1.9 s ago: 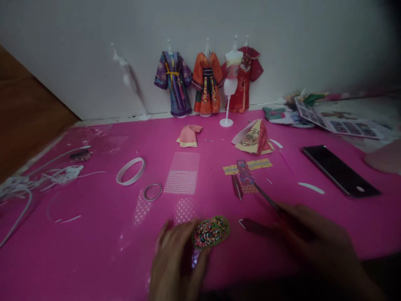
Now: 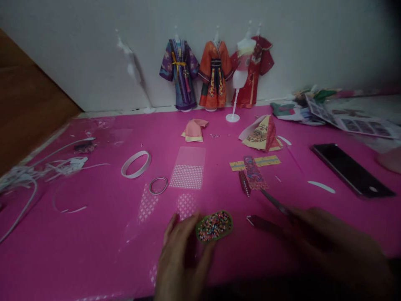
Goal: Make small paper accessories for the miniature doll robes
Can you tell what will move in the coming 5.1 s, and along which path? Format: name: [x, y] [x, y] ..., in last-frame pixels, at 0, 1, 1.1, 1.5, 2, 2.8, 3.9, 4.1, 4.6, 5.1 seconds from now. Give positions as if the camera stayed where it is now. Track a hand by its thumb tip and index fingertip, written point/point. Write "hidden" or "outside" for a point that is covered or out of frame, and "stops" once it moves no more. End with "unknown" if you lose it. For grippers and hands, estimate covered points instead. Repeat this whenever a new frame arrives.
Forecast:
red-handled scissors: [289, 215] [246, 241] stops
right hand: [294, 225]/[285, 210] [271, 258]/[245, 237] [272, 256]/[245, 237] [267, 254]/[245, 238] [265, 258]/[244, 237] [266, 256]/[242, 239] [268, 258]/[245, 240] [271, 257]/[246, 241] [267, 256]/[244, 239] [268, 255]/[244, 238]

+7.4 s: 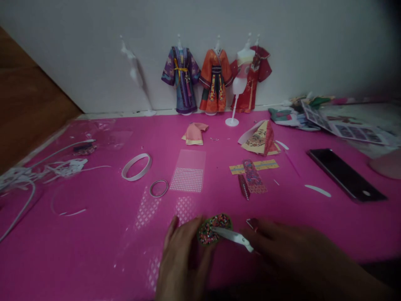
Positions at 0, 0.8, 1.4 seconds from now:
red-handled scissors: [246, 242] [246, 242] [264, 235]
right hand: [263, 258]/[243, 239] [263, 259]/[245, 244] [290, 249]/[256, 229]

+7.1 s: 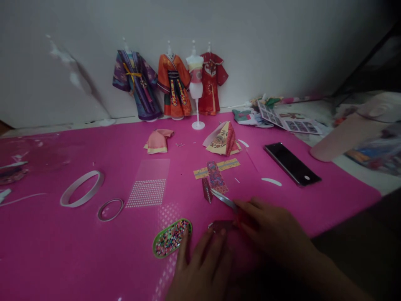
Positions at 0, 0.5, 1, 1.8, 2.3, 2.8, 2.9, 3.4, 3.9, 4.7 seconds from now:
green oval tray of colorful beads: [172, 238] [175, 236] [176, 240] [189, 250] [189, 250] [185, 246] stops
red-handled scissors: [239, 211] [240, 213] [238, 221] [238, 225] [239, 226] [238, 237] [229, 251] [214, 253] stops
left hand: [238, 278]/[232, 247] [180, 264]/[186, 244] [165, 253]/[163, 233] [173, 263]/[167, 242] [173, 265]/[165, 243] [172, 257]/[164, 235] stops
right hand: [246, 218]/[234, 203] [246, 222]/[234, 207] [249, 235]/[235, 220] [251, 239]/[237, 222] [251, 240]/[235, 222] [253, 255]/[228, 237] [248, 264]/[222, 249] [227, 259]/[207, 243] [234, 252]/[209, 241] [229, 262]/[208, 243]

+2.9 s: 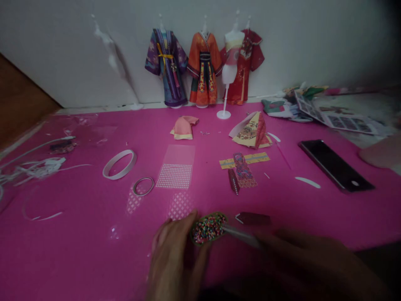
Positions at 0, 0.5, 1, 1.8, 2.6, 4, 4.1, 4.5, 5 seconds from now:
red-handled scissors: [258, 242] [246, 241] stops
left hand: [199, 237]/[194, 215] [198, 239]/[194, 215] [199, 239]/[194, 215] [199, 239]/[195, 215] [200, 239]/[194, 216] [196, 239]/[199, 233] [195, 239]/[198, 235] [196, 232]/[203, 228] [198, 229]/[206, 233]
right hand: [279, 259]/[250, 239] [260, 250]/[237, 230] [268, 244]/[238, 229] [259, 253]/[235, 231] [253, 258]/[238, 237] [270, 255]/[236, 238] [267, 253]/[234, 236] [273, 256]/[231, 231] [276, 257]/[237, 233]

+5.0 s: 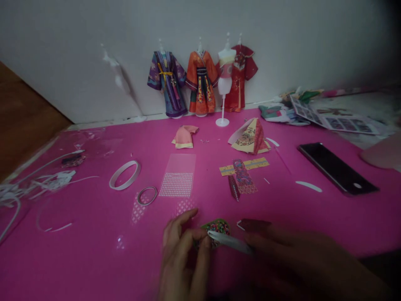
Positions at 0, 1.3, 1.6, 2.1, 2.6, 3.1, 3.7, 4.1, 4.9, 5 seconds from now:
green oval tray of colorful beads: [212, 233] [213, 234] [211, 233] [211, 231] [202, 223] stops
red-handled scissors: [247, 247] [256, 243] [263, 245] [295, 238] [288, 238] [281, 237] stops
left hand: [200, 237]/[208, 241] [199, 238]/[208, 233] [202, 250]/[206, 238] [205, 242]/[209, 227] [241, 259]/[250, 240] [246, 261]/[254, 240] [250, 259]/[255, 240] [248, 262]/[255, 241] [247, 261]/[255, 241] [246, 259]/[254, 240]
right hand: [278, 264]/[238, 241] [284, 263]/[243, 236] [288, 267]/[247, 235] [313, 263]/[286, 244] unknown

